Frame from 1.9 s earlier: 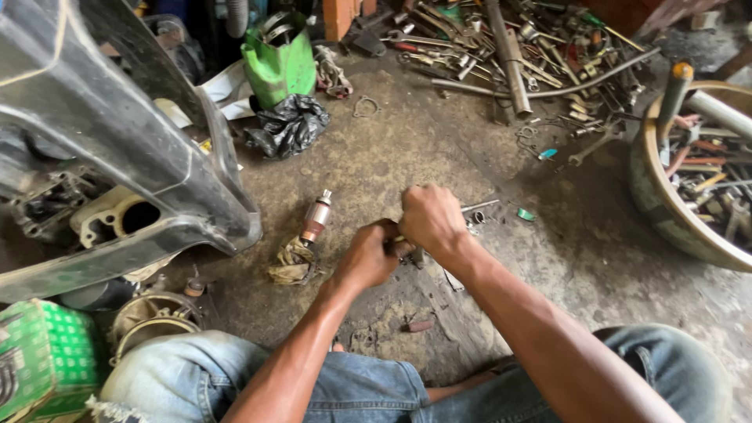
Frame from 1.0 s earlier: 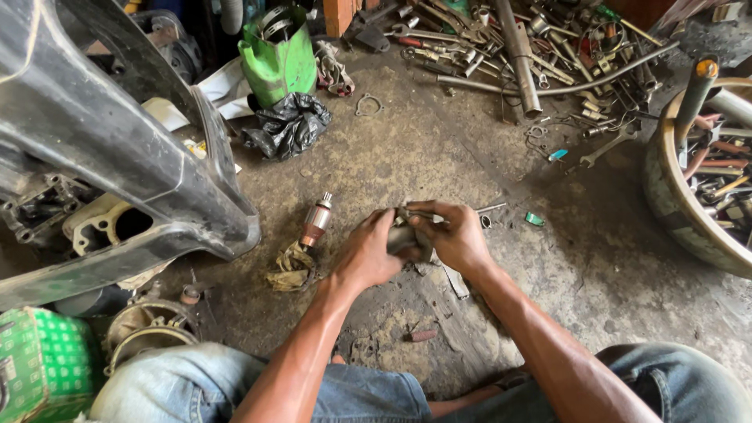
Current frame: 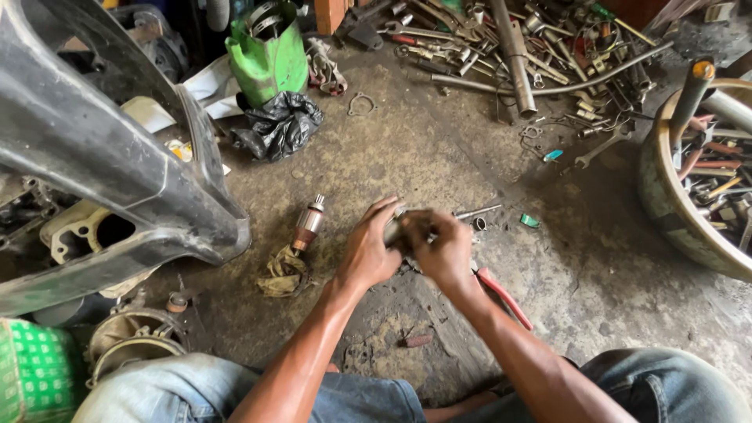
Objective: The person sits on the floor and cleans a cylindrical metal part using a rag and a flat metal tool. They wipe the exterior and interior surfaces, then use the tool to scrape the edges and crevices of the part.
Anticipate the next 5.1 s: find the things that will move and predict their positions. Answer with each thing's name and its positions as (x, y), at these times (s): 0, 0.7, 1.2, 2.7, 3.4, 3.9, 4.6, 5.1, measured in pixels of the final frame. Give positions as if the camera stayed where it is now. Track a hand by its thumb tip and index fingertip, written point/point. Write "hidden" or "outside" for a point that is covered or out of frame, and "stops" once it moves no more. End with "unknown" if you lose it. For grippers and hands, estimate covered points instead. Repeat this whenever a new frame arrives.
round metal housing cover: (397, 234) (400, 232) (400, 231) (389, 231) (382, 225) (390, 234) (391, 235) (393, 240)
left hand: (389, 245)/(398, 200) (401, 240)/(397, 194) (405, 240)/(400, 194) (406, 246)/(381, 197) (397, 243)/(359, 201) (388, 253)/(380, 212) (408, 250)/(384, 217) (405, 251)/(384, 217)
right hand: (409, 221)/(409, 211) (410, 223)/(407, 222) (417, 211)/(414, 209) (399, 233)/(394, 212) (414, 222)/(406, 217) (401, 221)/(411, 216) (401, 223)/(398, 214) (409, 222)/(401, 219)

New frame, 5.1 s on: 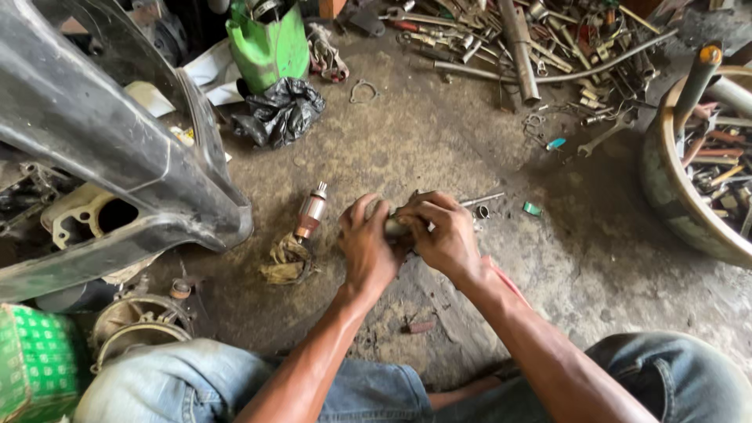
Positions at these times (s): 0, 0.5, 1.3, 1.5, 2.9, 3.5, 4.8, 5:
round metal housing cover: (397, 229) (397, 222) (381, 215) (373, 222) (384, 248) (415, 238) (382, 260) (390, 267)
dirty grey-green rag: (417, 214) (427, 208) (423, 219) (444, 197) (401, 245) (438, 218) (406, 291) (419, 266)
left hand: (409, 240)/(388, 206) (413, 237)/(384, 206) (397, 224)/(357, 198) (370, 193)/(343, 191) (360, 191)/(373, 230) (429, 299)/(411, 195) (335, 195)/(406, 219) (340, 192)/(408, 229)
right hand: (414, 211)/(406, 208) (426, 205)/(413, 203) (443, 204)/(436, 199) (455, 176)/(451, 176) (398, 227)/(399, 213) (440, 188)/(425, 197) (398, 278)/(373, 277) (426, 244)/(411, 227)

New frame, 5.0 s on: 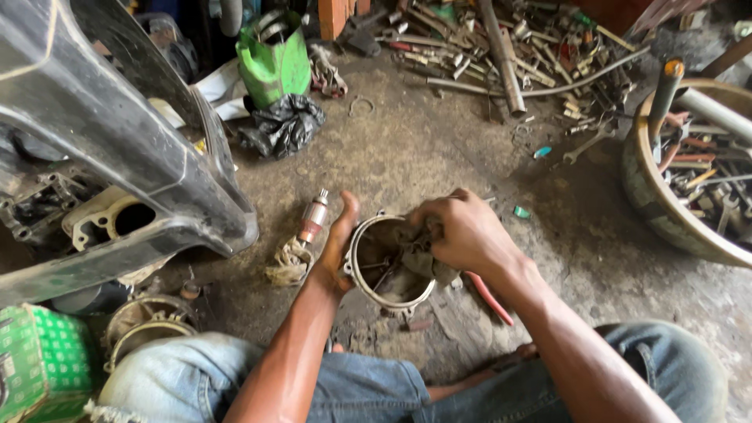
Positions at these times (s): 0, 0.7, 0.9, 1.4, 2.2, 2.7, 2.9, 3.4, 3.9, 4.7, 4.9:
round metal housing cover: (389, 262) (392, 274) (399, 274) (395, 262) (401, 269) (401, 267) (401, 268) (403, 269) (388, 253) (367, 252) (371, 254)
dirty grey-green rag: (416, 258) (428, 266) (390, 232) (418, 237) (412, 247) (412, 242) (418, 252) (419, 242) (403, 264) (450, 263) (408, 265)
left hand: (342, 193)/(405, 227) (353, 201)/(412, 241) (354, 197)/(397, 234) (358, 194)/(399, 220) (369, 197)/(417, 223) (365, 203)/(408, 217) (362, 206)/(407, 218) (363, 200)/(377, 204) (353, 192)/(401, 218) (333, 190)/(341, 201) (338, 189)/(344, 208)
right hand: (422, 238)/(408, 223) (447, 243)/(418, 238) (430, 255)/(391, 247) (416, 245)/(411, 231) (397, 224)/(394, 236) (391, 229)/(392, 233) (397, 219)/(400, 223) (407, 209)/(408, 213) (420, 299)/(415, 304) (431, 256)/(441, 261) (403, 273)/(408, 260)

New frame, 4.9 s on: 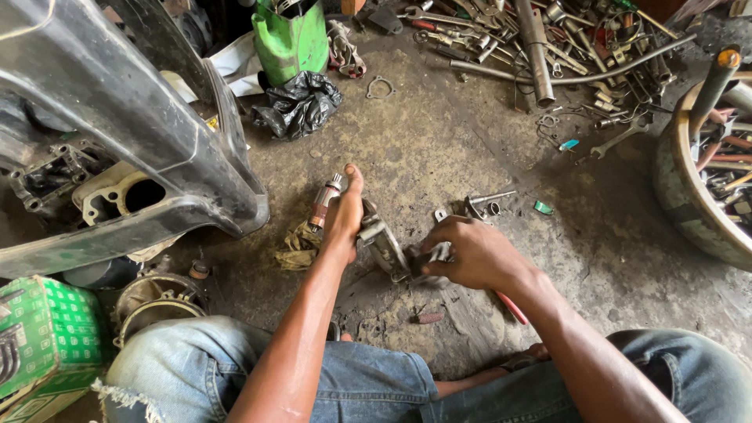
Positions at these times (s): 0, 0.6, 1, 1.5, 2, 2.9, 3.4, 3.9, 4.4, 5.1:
round metal housing cover: (383, 243) (388, 250) (394, 252) (386, 247) (378, 241) (396, 233) (389, 225) (395, 234) (387, 227) (389, 223)
dirty grey-green rag: (428, 260) (428, 275) (428, 275) (428, 275) (430, 254) (423, 215) (417, 215) (420, 220) (405, 221) (385, 233)
left hand: (353, 174)/(357, 194) (357, 172)/(361, 217) (363, 176)/(355, 213) (358, 174)/(369, 189) (347, 172)/(355, 186) (362, 181)/(373, 223) (352, 174)/(370, 212) (371, 177)/(405, 200) (350, 171)/(396, 193) (350, 171)/(397, 199)
right hand: (418, 265)/(423, 252) (415, 252)/(411, 245) (417, 232)/(412, 229) (429, 232)/(430, 224) (454, 258)/(451, 249) (428, 213)/(437, 216) (426, 222)/(427, 223) (430, 218)/(419, 208) (393, 236)/(393, 235) (394, 268)/(385, 244)

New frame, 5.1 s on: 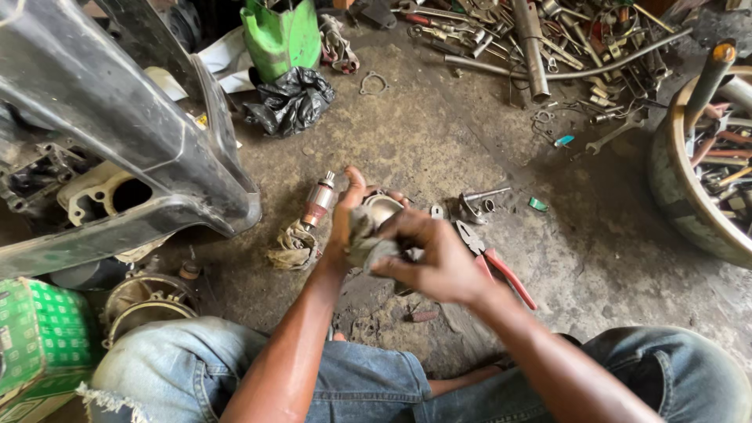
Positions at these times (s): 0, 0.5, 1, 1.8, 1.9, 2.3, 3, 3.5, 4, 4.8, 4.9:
round metal housing cover: (383, 223) (386, 252) (374, 250) (374, 244) (373, 250) (370, 251) (361, 232) (486, 151) (441, 175) (483, 171) (461, 169)
dirty grey-green rag: (370, 241) (443, 193) (403, 281) (397, 277) (392, 277) (392, 247) (430, 236) (493, 179) (442, 198) (467, 195) (448, 193)
left hand: (343, 171)/(390, 199) (363, 175)/(398, 210) (347, 170)/(383, 205) (345, 169)/(382, 199) (343, 166)/(382, 202) (341, 170)/(376, 201) (319, 177)/(367, 201) (389, 182)/(443, 223) (391, 203)/(393, 210) (428, 233)/(466, 249) (405, 211)/(447, 230)
right hand: (387, 270)/(378, 247) (469, 216)/(438, 212) (398, 285)/(391, 275) (403, 283)/(385, 279) (399, 287)/(381, 274) (413, 274)/(389, 260) (437, 245)/(432, 240) (491, 174)/(491, 163) (444, 195)/(450, 193) (456, 182)/(483, 183) (430, 209)/(450, 206)

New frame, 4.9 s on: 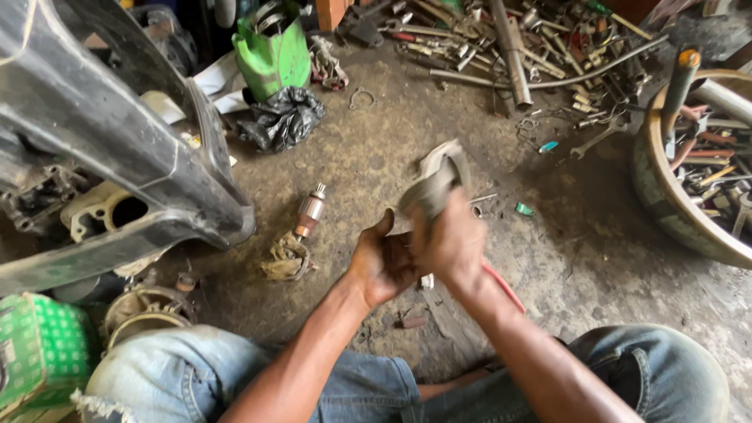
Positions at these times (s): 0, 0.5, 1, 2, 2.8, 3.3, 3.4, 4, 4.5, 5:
round metal housing cover: (441, 174) (444, 176) (398, 211) (376, 236) (383, 240) (377, 235) (374, 240) (380, 233) (351, 211) (369, 237)
dirty grey-green rag: (428, 196) (454, 196) (434, 207) (404, 220) (403, 235) (443, 193) (404, 223) (414, 218) (431, 203) (399, 237)
left hand: (390, 215)/(430, 233) (346, 198)/(350, 211) (333, 182)/(388, 198) (355, 184)/(379, 211) (389, 295)/(377, 199) (386, 273)/(371, 193) (385, 275)/(390, 211) (388, 286)/(365, 183) (366, 263)/(347, 166) (370, 283)/(372, 195)
right hand: (412, 212)/(432, 209) (472, 165)/(455, 170) (455, 180)/(442, 187) (421, 209)/(411, 215) (414, 241)/(415, 223) (469, 199)/(451, 188) (418, 237)/(410, 214) (418, 220)/(428, 218) (446, 191)/(435, 198) (408, 249)/(413, 225)

